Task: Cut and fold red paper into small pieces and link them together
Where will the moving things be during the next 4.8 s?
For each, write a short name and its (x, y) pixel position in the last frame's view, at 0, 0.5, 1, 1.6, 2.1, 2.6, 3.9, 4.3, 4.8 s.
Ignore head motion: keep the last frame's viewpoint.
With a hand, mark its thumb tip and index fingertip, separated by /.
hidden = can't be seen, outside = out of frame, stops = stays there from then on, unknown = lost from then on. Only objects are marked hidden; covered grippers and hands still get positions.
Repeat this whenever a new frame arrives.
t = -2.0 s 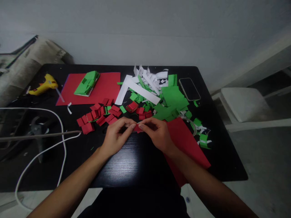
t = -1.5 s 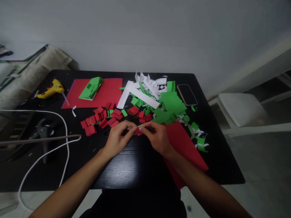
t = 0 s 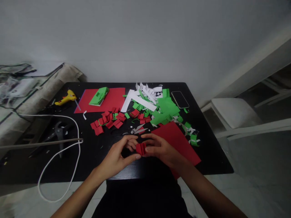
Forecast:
folded red paper strip: (141, 149) (141, 144) (142, 139) (139, 142) (141, 140) (145, 133) (152, 123) (149, 126) (149, 126)
black-handled scissors: (133, 132) (133, 132) (133, 132) (133, 132) (133, 132) (133, 131) (128, 150) (134, 145) (136, 143)
left hand: (141, 155)/(138, 138) (137, 140)/(136, 137) (138, 138)/(135, 136) (136, 138)/(134, 135) (128, 134)/(128, 133) (124, 139)/(124, 131) (126, 169)/(125, 162) (132, 157)/(125, 160) (134, 154)/(129, 157)
right hand: (145, 151)/(142, 137) (144, 145)/(146, 139) (147, 137)/(146, 135) (143, 141)/(143, 139) (145, 139)/(144, 137) (151, 133)/(150, 131) (158, 126)/(158, 121) (153, 129)/(154, 122) (152, 130)/(154, 123)

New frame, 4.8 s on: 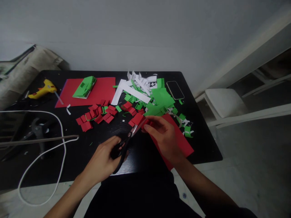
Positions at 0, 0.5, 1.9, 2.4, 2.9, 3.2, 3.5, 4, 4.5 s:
folded red paper strip: (141, 121) (141, 121) (143, 125) (139, 126) (135, 131) (137, 136) (135, 143) (134, 142) (144, 120)
black-handled scissors: (127, 139) (128, 138) (127, 138) (120, 134) (117, 129) (113, 131) (117, 129) (119, 124) (121, 137)
left hand: (126, 150)/(120, 153) (124, 149)/(119, 155) (123, 151)/(118, 158) (128, 146)/(123, 145) (135, 143)/(129, 138) (134, 142)/(128, 139) (132, 145)/(127, 142) (131, 140)/(127, 137) (122, 153)/(113, 154)
right hand: (144, 125)/(146, 117) (144, 125)/(146, 118) (144, 126)/(144, 118) (141, 129)/(143, 120) (137, 135)/(140, 127) (134, 141)/(138, 130) (135, 149)/(132, 137) (138, 142)/(134, 135) (149, 121)/(149, 117)

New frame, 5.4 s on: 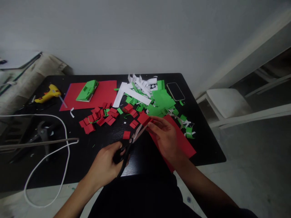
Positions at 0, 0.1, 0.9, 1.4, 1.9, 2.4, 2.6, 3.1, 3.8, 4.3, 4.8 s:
folded red paper strip: (145, 120) (145, 121) (139, 126) (139, 127) (139, 126) (139, 126) (139, 126) (141, 128) (142, 127) (141, 131) (134, 142)
black-handled scissors: (130, 143) (129, 143) (130, 142) (130, 141) (130, 141) (129, 141) (129, 141) (129, 140) (124, 134) (118, 128) (120, 128)
small creased red paper piece: hidden hidden hidden hidden hidden hidden hidden (134, 124) (135, 134) stops
left hand: (127, 154)/(121, 158) (127, 153)/(121, 158) (128, 153)/(123, 157) (129, 152)/(124, 157) (128, 152)/(122, 158) (128, 152)/(121, 159) (128, 152)/(121, 159) (128, 152)/(121, 159) (125, 145)/(118, 154) (111, 138)/(108, 135) (128, 148)/(131, 130)
right hand: (148, 124)/(151, 117) (148, 124)/(151, 117) (142, 129)/(144, 121) (141, 130)/(143, 122) (141, 129)/(143, 121) (141, 129)/(143, 121) (141, 129)/(143, 121) (141, 129)/(143, 121) (143, 128)/(144, 120) (141, 131)/(141, 124) (135, 140)/(132, 135)

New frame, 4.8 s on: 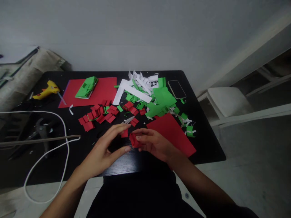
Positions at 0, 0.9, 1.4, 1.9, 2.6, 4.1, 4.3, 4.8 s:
folded red paper strip: (135, 140) (131, 142) (133, 143) (133, 145) (132, 146) (132, 145) (132, 143) (132, 143)
left hand: (128, 146)/(131, 128) (131, 141)/(129, 138) (130, 140)/(131, 137) (127, 141)/(133, 143) (131, 143)/(132, 143) (128, 143)/(133, 143) (130, 149)/(132, 142) (129, 146)/(131, 143)
right hand: (136, 138)/(133, 133) (136, 145)/(136, 139) (135, 140)/(137, 137) (138, 138)/(135, 139) (133, 142)/(131, 141) (135, 147)/(133, 145) (133, 145)/(135, 139) (133, 144)/(133, 141)

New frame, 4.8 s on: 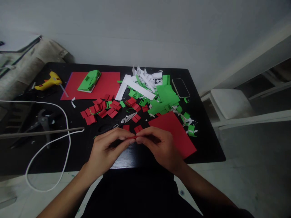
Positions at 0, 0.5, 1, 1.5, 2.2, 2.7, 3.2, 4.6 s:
left hand: (132, 141)/(134, 138) (127, 143)/(134, 141) (127, 145)/(135, 140) (131, 143)/(134, 139) (135, 142)/(134, 135) (131, 139)/(129, 136) (131, 139)/(129, 138) (132, 137)/(131, 135)
right hand: (137, 139)/(136, 137) (138, 143)/(136, 140) (136, 143)/(136, 134) (137, 141)/(135, 142) (137, 140)/(142, 125) (135, 147)/(137, 131) (134, 146)/(136, 131) (135, 140)/(139, 137)

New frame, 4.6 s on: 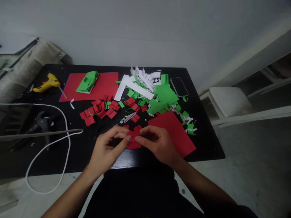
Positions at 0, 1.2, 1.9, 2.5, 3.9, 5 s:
left hand: (131, 137)/(130, 135) (131, 140)/(132, 141) (130, 139)/(132, 139) (130, 142)/(134, 140) (133, 140)/(134, 135) (132, 137)/(135, 137)
right hand: (134, 140)/(138, 136) (135, 139)/(134, 137) (135, 142)/(131, 137) (135, 142)/(136, 134) stops

